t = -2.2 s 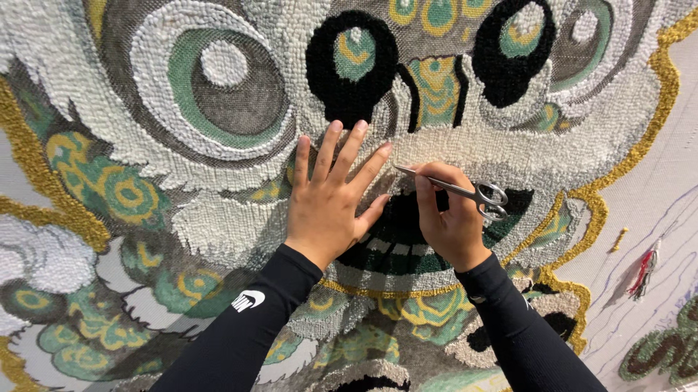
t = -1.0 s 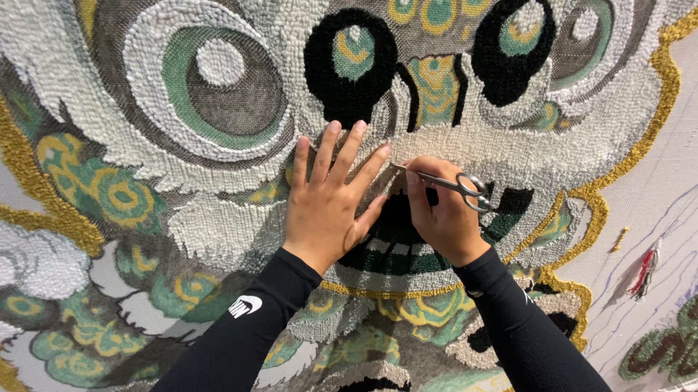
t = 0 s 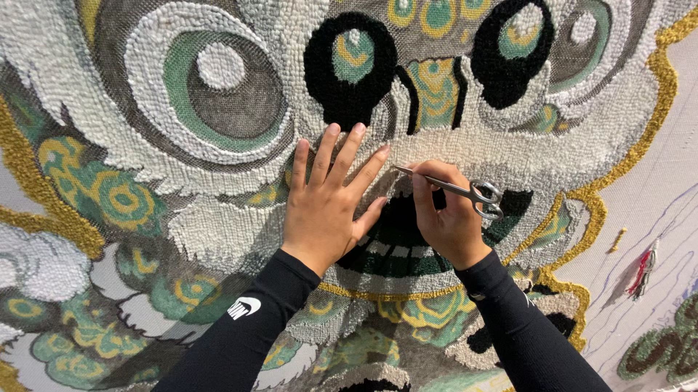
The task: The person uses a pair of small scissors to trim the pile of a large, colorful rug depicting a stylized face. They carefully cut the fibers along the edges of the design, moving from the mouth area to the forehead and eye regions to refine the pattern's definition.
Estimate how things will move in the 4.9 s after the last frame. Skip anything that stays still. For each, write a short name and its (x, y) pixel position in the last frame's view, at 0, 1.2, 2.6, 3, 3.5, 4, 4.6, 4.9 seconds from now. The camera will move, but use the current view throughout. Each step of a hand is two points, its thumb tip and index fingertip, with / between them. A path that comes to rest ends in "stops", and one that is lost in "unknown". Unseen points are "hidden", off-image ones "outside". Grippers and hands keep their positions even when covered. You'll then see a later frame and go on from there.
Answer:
left hand: (386, 201)/(387, 150) (386, 201)/(388, 150) (384, 202)/(386, 151) (386, 207)/(383, 149) (385, 209)/(374, 148) (383, 210)/(386, 158) (379, 215)/(388, 167) (375, 216)/(384, 169)
right hand: (415, 178)/(417, 170) (414, 177)/(416, 169) (414, 177)/(415, 167) (423, 181)/(426, 171) (420, 168)/(421, 156) (415, 166)/(417, 156) (412, 168)/(412, 158) (408, 166)/(408, 156)

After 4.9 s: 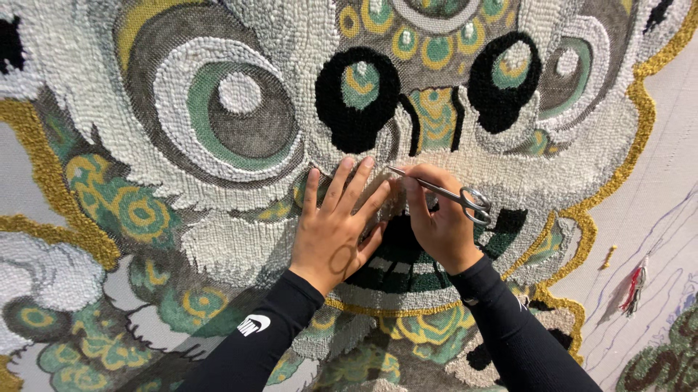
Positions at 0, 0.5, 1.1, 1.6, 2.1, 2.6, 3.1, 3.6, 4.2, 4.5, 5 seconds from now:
small metal scissors: (442, 192) (477, 215) (448, 211) (424, 202) (416, 193) (414, 189) (415, 192) (422, 196) (405, 190) stops
left hand: (378, 228)/(386, 184) (384, 231)/(392, 195) (382, 242)/(375, 196) (375, 248)/(362, 199) (376, 235)/(353, 177) (373, 232)/(352, 177) (374, 235)/(355, 178) (372, 238)/(353, 180) (369, 234)/(347, 178) (366, 230)/(343, 171) (365, 237)/(350, 181)
right hand: (409, 181)/(408, 172) (437, 205)/(441, 194) (406, 202)/(407, 188) (385, 192)/(385, 180) (379, 187)/(379, 176) (378, 184)/(377, 172) (379, 186)/(378, 175) (385, 187)/(388, 175) (369, 183)/(367, 172) stops

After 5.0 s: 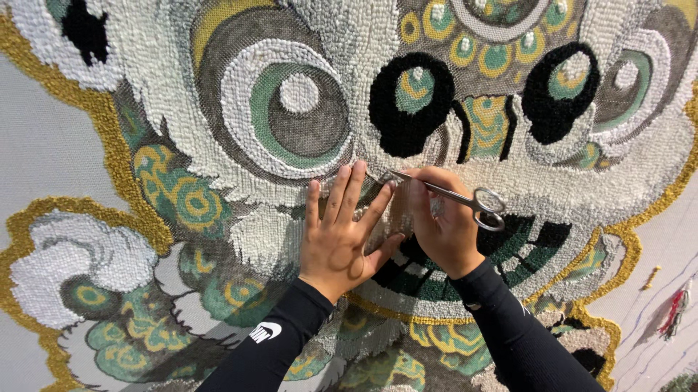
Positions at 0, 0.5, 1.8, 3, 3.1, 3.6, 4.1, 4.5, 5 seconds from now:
small metal scissors: (449, 194) (455, 196) (510, 226) (546, 238) (549, 239) (546, 222) (479, 126) (470, 115) (464, 104)
left hand: (401, 238)/(391, 183) (400, 242)/(389, 185) (398, 240)/(378, 180) (402, 238)/(378, 170) (403, 238)/(377, 168) (410, 196)/(391, 118) (406, 172)/(387, 92) (401, 171)/(388, 90) (399, 163)/(387, 88)
right hand: (414, 184)/(414, 173) (415, 185)/(419, 174) (470, 216)/(473, 203) (509, 228)/(503, 218) (512, 229)/(505, 219) (506, 210)/(502, 200) (437, 119)/(435, 102) (430, 109)/(428, 94) (423, 99)/(422, 87)

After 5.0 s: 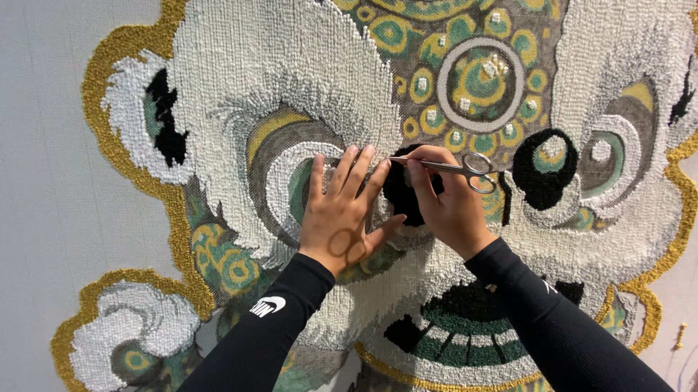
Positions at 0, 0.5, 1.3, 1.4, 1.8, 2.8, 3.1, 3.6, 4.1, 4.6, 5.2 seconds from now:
small metal scissors: (445, 167) (437, 163) (438, 164) (434, 165) (438, 166) (439, 177) (442, 183) (431, 180) (436, 179) stops
left hand: (402, 220)/(386, 161) (402, 221)/(387, 160) (403, 219)/(386, 160) (402, 218)/(385, 160) (400, 217)/(380, 157) (398, 215)/(372, 155) (395, 216)/(376, 158) (391, 213)/(376, 158) (387, 225)/(377, 167) (384, 224)/(383, 173) (386, 221)/(383, 174)
right hand: (411, 164)/(411, 157) (406, 163)/(406, 156) (407, 163)/(407, 155) (404, 164)/(404, 157) (407, 165)/(407, 157) (408, 172)/(408, 164) (407, 178)/(409, 170) (399, 175)/(400, 169) (404, 175)/(405, 167) stops

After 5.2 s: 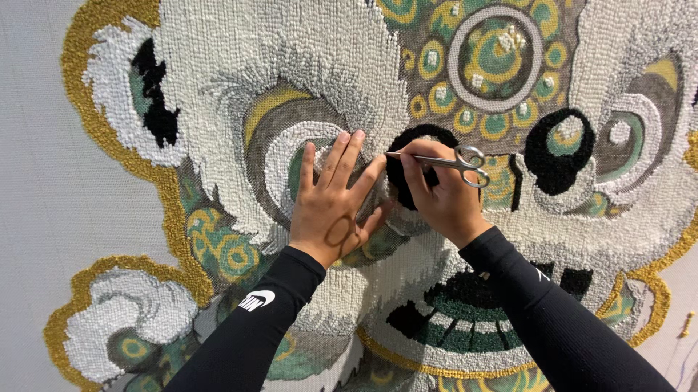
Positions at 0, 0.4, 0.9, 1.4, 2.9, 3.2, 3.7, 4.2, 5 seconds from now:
small metal scissors: (441, 162) (441, 164) (438, 165) (445, 184) (435, 177) stops
left hand: (385, 208)/(382, 158) (386, 211)/(368, 147) (388, 211)/(368, 143) (393, 208)/(368, 142) (390, 210)/(373, 147) stops
right hand: (407, 158)/(407, 152) (408, 161)/(410, 153) (407, 162)/(406, 153) (412, 176)/(413, 167) (403, 171)/(404, 164) stops

